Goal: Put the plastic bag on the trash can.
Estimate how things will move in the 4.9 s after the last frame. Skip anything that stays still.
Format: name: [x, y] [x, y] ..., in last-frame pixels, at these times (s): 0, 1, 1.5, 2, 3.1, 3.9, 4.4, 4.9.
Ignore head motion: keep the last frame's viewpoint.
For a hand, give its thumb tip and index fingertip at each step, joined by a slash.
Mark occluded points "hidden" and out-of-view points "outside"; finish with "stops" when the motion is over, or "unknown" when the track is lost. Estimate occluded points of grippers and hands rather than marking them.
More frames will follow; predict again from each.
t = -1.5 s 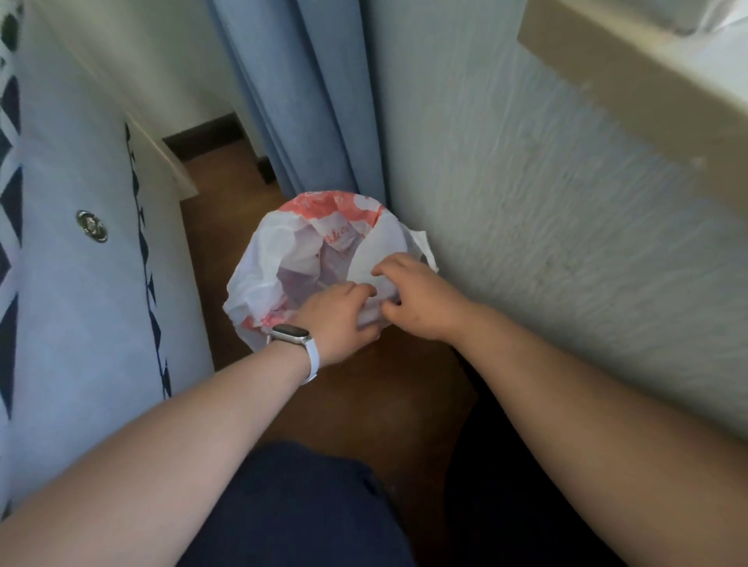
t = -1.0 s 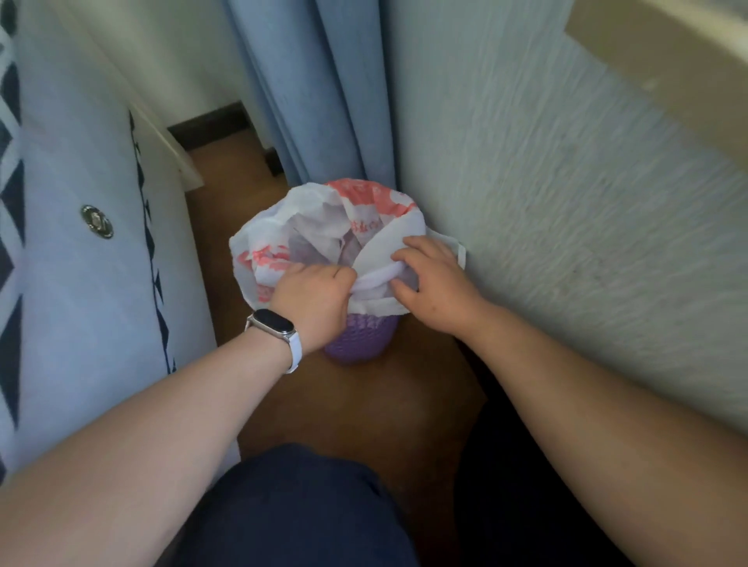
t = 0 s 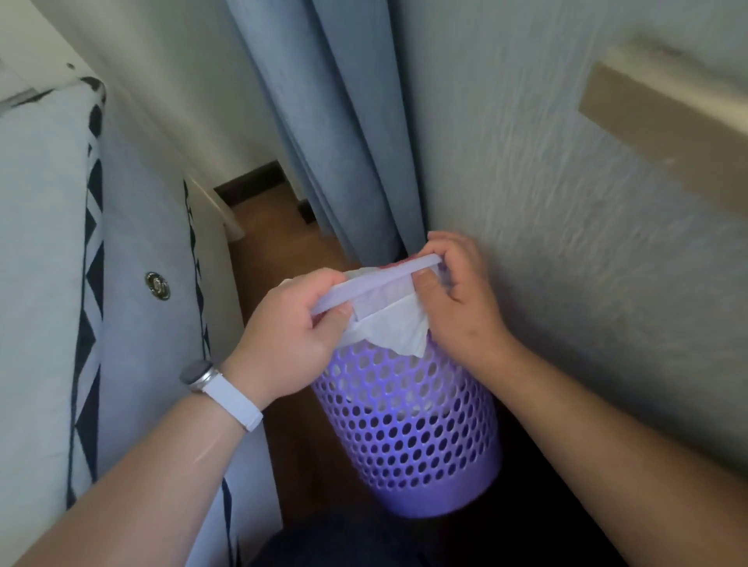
purple perforated trash can: [403, 397] [379, 401] [366, 387] [397, 397] [385, 394] [383, 392] [395, 386] [388, 389]
white plastic bag with red print: [380, 304] [366, 295] [359, 282] [380, 289] [371, 270] [374, 265] [380, 271] [385, 270]
left hand: [352, 302]/[359, 293] [334, 277]/[329, 294] [341, 283]/[343, 289] [355, 279]/[353, 273] [363, 286]/[368, 270] [377, 285]/[374, 262] [339, 280]/[348, 272] [367, 285]/[365, 269]
right hand: [421, 265]/[416, 260] [409, 270]/[410, 262] [381, 283]/[384, 263] [407, 263]/[415, 259] [380, 275]/[389, 267] [387, 274]/[396, 266] [415, 265]/[418, 234] [386, 273]/[399, 262]

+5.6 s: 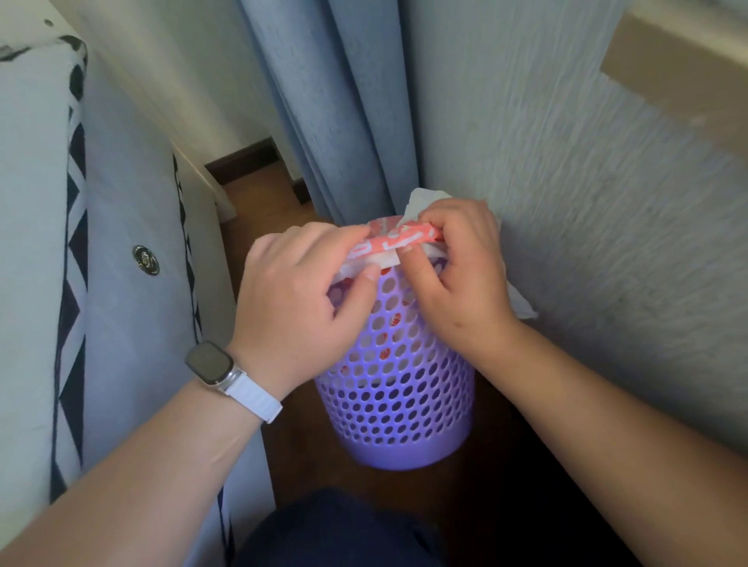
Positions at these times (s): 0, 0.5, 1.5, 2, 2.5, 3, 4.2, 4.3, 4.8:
purple perforated trash can: [392, 360] [369, 356] [377, 359] [379, 363] [368, 367] [384, 372] [382, 362] [378, 362] [383, 352]
left hand: [367, 260]/[362, 233] [327, 242]/[327, 251] [337, 246]/[340, 252] [373, 255]/[369, 235] [338, 243]/[332, 259] [371, 259]/[362, 237] [367, 254]/[368, 239] [352, 257]/[357, 250] [334, 247]/[340, 254]
right hand: [407, 236]/[415, 229] [415, 241]/[417, 216] [414, 243]/[417, 224] [398, 245]/[407, 243] [415, 240]/[423, 208] [409, 238]/[421, 232] [389, 248]/[402, 236] [383, 253]/[394, 231] [417, 235]/[420, 218]

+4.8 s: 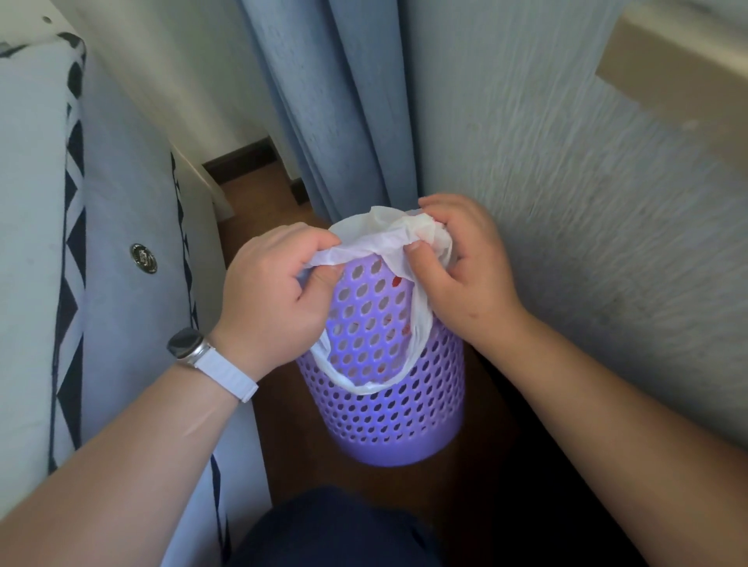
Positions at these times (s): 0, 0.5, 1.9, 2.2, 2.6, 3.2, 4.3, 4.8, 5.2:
white plastic bag with red print: [376, 238] [378, 251] [376, 252] [377, 252] [371, 252] [380, 244] [378, 255] [382, 251] [377, 257]
left hand: [332, 247]/[338, 254] [369, 257]/[361, 248] [345, 245]/[339, 262] [379, 258]/[370, 224] [338, 243]/[329, 264] [365, 257]/[353, 228] [353, 263]/[354, 257] [357, 271]/[351, 263] [353, 268]/[350, 270]
right hand: [414, 236]/[417, 219] [381, 258]/[391, 241] [407, 240]/[414, 229] [399, 241]/[412, 240] [403, 245]/[413, 204] [407, 239]/[422, 236] [379, 263]/[395, 241] [410, 254]/[420, 242] [384, 266]/[395, 244]

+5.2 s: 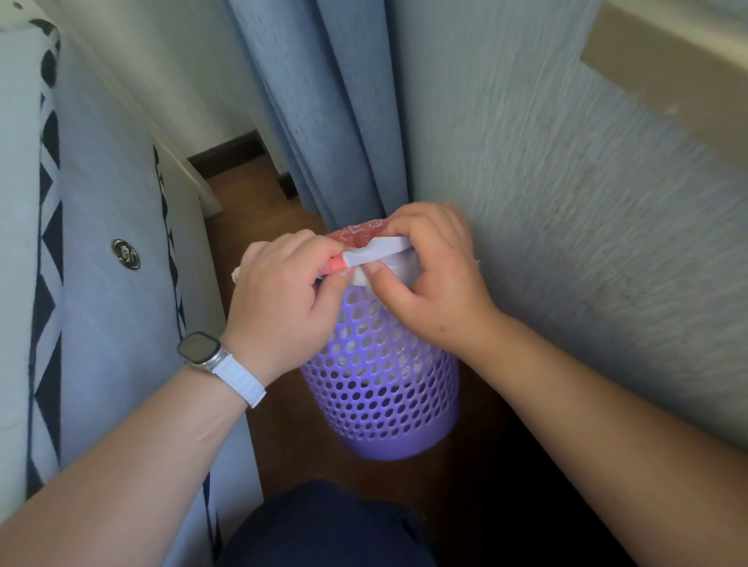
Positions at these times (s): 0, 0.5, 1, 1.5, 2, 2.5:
purple perforated trash can: [378, 351] [372, 333] [387, 348] [361, 341] [363, 346] [350, 309]
white plastic bag with red print: [365, 249] [372, 242] [367, 255] [337, 256] [343, 275] [348, 287]
left hand: [340, 261]/[337, 263] [315, 249]/[314, 260] [355, 274]/[357, 264] [315, 311]/[326, 306] [323, 345]/[333, 337] [336, 375]/[341, 357]
right hand: [372, 259]/[383, 236] [413, 229]/[422, 215] [382, 257]/[397, 244] [383, 294]/[383, 289] [376, 330]/[378, 332] [371, 364]/[374, 355]

